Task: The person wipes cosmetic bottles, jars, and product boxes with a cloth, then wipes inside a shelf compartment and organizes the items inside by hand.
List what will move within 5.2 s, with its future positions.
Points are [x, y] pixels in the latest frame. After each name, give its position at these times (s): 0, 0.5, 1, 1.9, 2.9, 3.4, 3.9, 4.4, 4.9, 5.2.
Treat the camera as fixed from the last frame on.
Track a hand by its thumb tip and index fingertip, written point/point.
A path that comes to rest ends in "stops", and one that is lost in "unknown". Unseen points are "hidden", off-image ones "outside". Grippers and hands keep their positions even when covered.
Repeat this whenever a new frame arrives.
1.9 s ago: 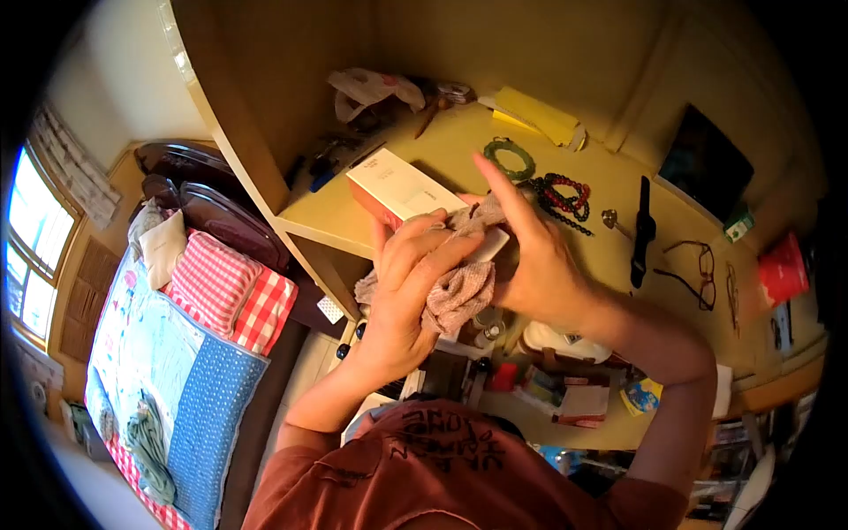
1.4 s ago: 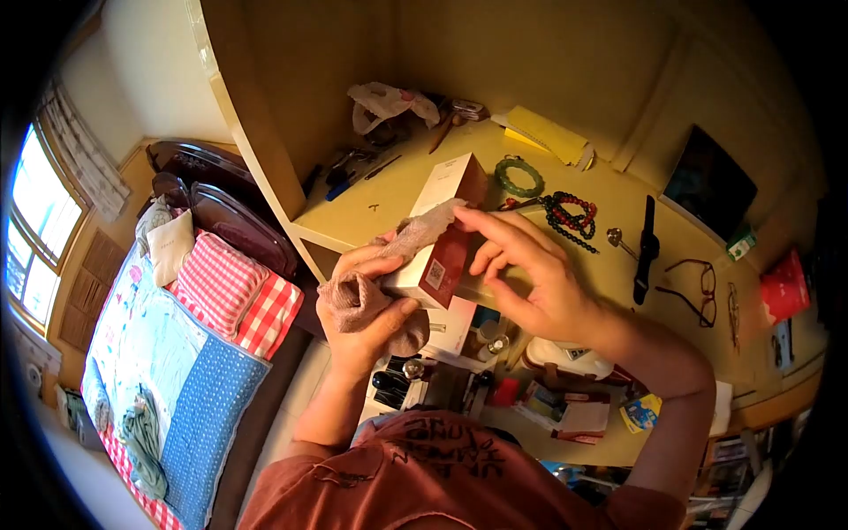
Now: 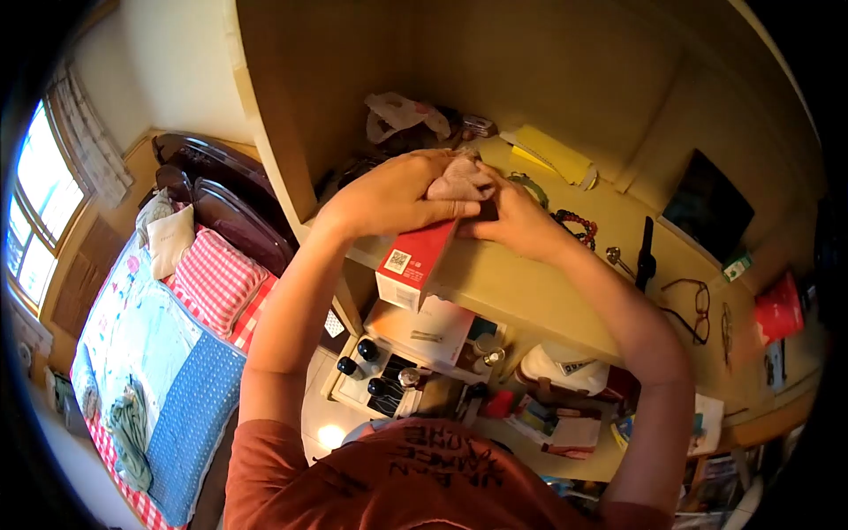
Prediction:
red and white KANS product box: [424, 245] [419, 256] [418, 243] [426, 219] [433, 230] [402, 214] [424, 219] [414, 215] [427, 220] [410, 216]
pinkish-brown cloth: [458, 182] [462, 197] [434, 217] [353, 277] [408, 249] [473, 256] [357, 212] [477, 263] [396, 215] [478, 260]
left hand: [476, 209]/[473, 172] [459, 223]/[476, 188] [424, 240]/[431, 213] [364, 274]/[339, 232] [420, 249]/[409, 202] [477, 265]/[478, 211] [369, 216]/[358, 183] [494, 266]/[506, 221] [407, 218]/[403, 190] [499, 268]/[509, 222]
right hand: [463, 232]/[470, 162] [458, 238]/[448, 148] [465, 236]/[450, 182] [468, 236]/[467, 202] [477, 184]/[464, 218] [494, 176]/[480, 201] [466, 256]/[465, 212] [470, 246]/[468, 171] [468, 264]/[469, 173] [475, 248]/[468, 171]

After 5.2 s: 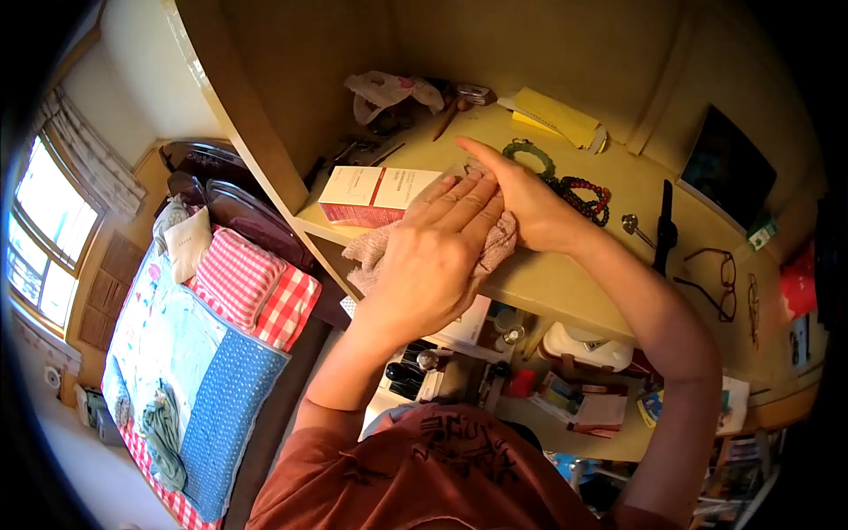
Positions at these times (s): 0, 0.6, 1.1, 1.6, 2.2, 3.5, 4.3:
red and white KANS product box: [400, 196] [422, 200] [409, 194] [399, 196] [417, 200] [407, 206] [356, 190]
pinkish-brown cloth: [470, 238] [400, 206] [417, 216] [469, 244] [353, 208] [282, 261] [469, 219]
left hand: [495, 246]/[501, 194] [411, 207]/[401, 168] [426, 214]/[426, 178] [499, 253]/[503, 202] [365, 206]/[363, 173] [216, 267]/[225, 222] [468, 231]/[481, 185]
right hand: [473, 225]/[458, 142] [465, 242]/[457, 169] [467, 239]/[459, 171] [470, 216]/[460, 176] [463, 241]/[462, 193] [466, 201]/[454, 188] [472, 217]/[460, 180]

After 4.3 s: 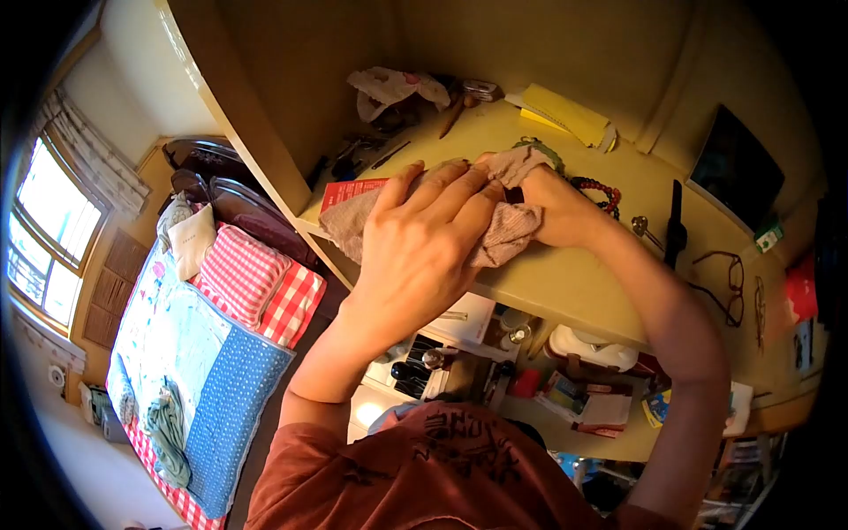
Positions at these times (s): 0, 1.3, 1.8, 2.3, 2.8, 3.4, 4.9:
red and white KANS product box: [360, 192] [421, 211] [397, 200] [433, 209] [404, 200] [443, 213] [479, 390]
pinkish-brown cloth: [477, 223] [374, 211] [440, 228] [357, 210] [450, 229] [343, 227] [355, 335]
left hand: [476, 234]/[491, 188] [379, 224]/[374, 177] [499, 244]/[525, 194] [365, 211]/[372, 179] [502, 249]/[524, 197] [345, 224]/[349, 190] [317, 307]/[322, 285]
right hand: [480, 220]/[468, 181] [481, 236]/[479, 197] [480, 223]/[475, 186] [481, 234]/[478, 199] [486, 213]/[466, 178] [486, 236]/[478, 196] [519, 389]/[521, 383]

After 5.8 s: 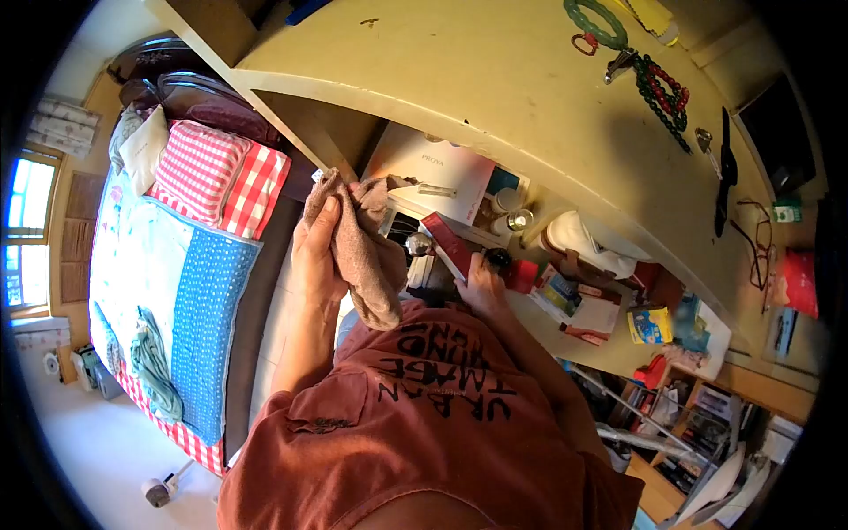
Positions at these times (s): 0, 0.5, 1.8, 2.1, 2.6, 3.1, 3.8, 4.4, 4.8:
pinkish-brown cloth: [363, 245] [383, 244] [388, 256] [359, 243] [352, 7] [475, 24] [525, 44] [512, 39] [525, 49]
blue cosmetic bottle with silver cap: hidden hidden [465, 223] [594, 297] outside outside outside outside outside
left hand: [330, 198]/[344, 179] [349, 195]/[357, 178] [373, 237]/[385, 213] [330, 231]/[348, 169] outside outside [605, 21]/outside [577, 68]/outside outside
right hand: [457, 280]/[475, 262] [445, 233]/[453, 216] [458, 229]/[466, 213] [564, 337]/[586, 271] outside unknown

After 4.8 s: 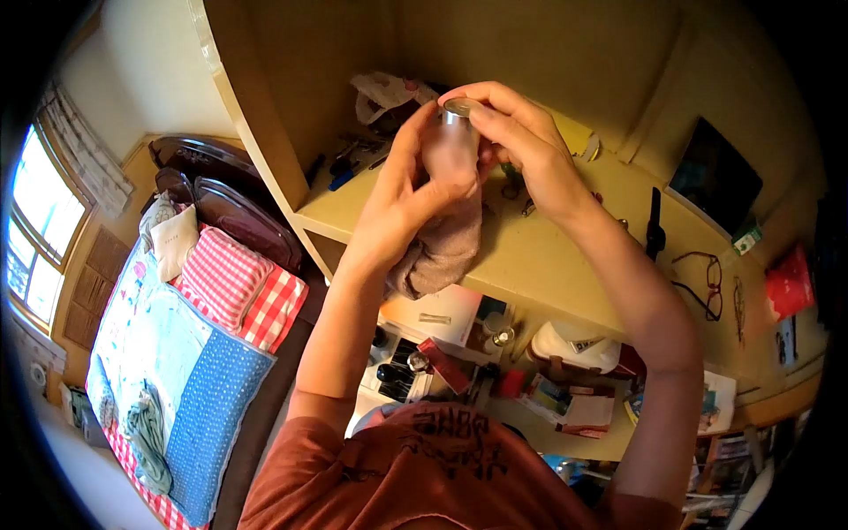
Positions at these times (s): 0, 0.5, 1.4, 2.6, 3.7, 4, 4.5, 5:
pinkish-brown cloth: [448, 219] [451, 225] [451, 225] [377, 167] [392, 179] [380, 196] [404, 217] [406, 220]
blue cosmetic bottle with silver cap: [456, 143] [465, 146] [462, 151] [453, 154] [460, 168] [444, 180] hidden hidden
left hand: [461, 169]/[434, 107] [473, 211]/[455, 166] [466, 206]/[456, 168] [322, 106]/[330, 97] [372, 121]/[358, 100] [340, 158]/[343, 140] [410, 196]/[393, 174] [411, 198]/[380, 170]
right hand: [469, 116]/[452, 110] [455, 164]/[458, 136] [452, 169]/[460, 134] [440, 179]/[459, 145] [457, 183]/[445, 141] [435, 196]/[431, 155] [429, 206]/[418, 187] [433, 211]/[422, 188]

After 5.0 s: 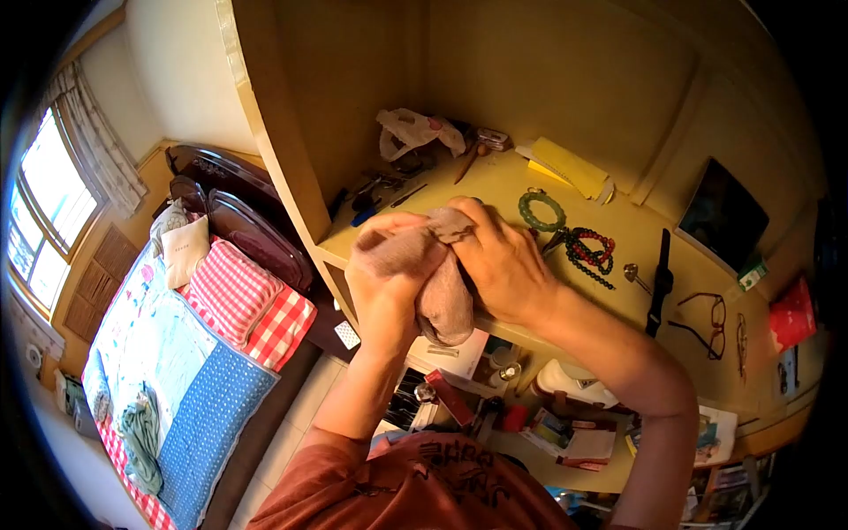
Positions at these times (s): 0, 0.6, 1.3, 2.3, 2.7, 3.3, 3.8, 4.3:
pinkish-brown cloth: [432, 268] [425, 266] [420, 253] [465, 254] [466, 258] [467, 261] [466, 260] [451, 270]
blue cosmetic bottle with silver cap: hidden [448, 248] [478, 195] [469, 180] [473, 189] [472, 188] [471, 184] [467, 184]
left hand: [438, 247]/[409, 217] [432, 254]/[402, 221] [390, 208]/[386, 186] [478, 229]/[468, 192] [479, 251]/[472, 211] [473, 253]/[458, 206] [474, 255]/[453, 183] [474, 181]/[472, 160]
right hand: [455, 257]/[446, 234] [460, 244]/[453, 225] [458, 207]/[481, 196] [512, 216]/[507, 192] [484, 183]/[473, 162] [476, 193]/[473, 170] [455, 244]/[474, 196] [495, 255]/[484, 210]

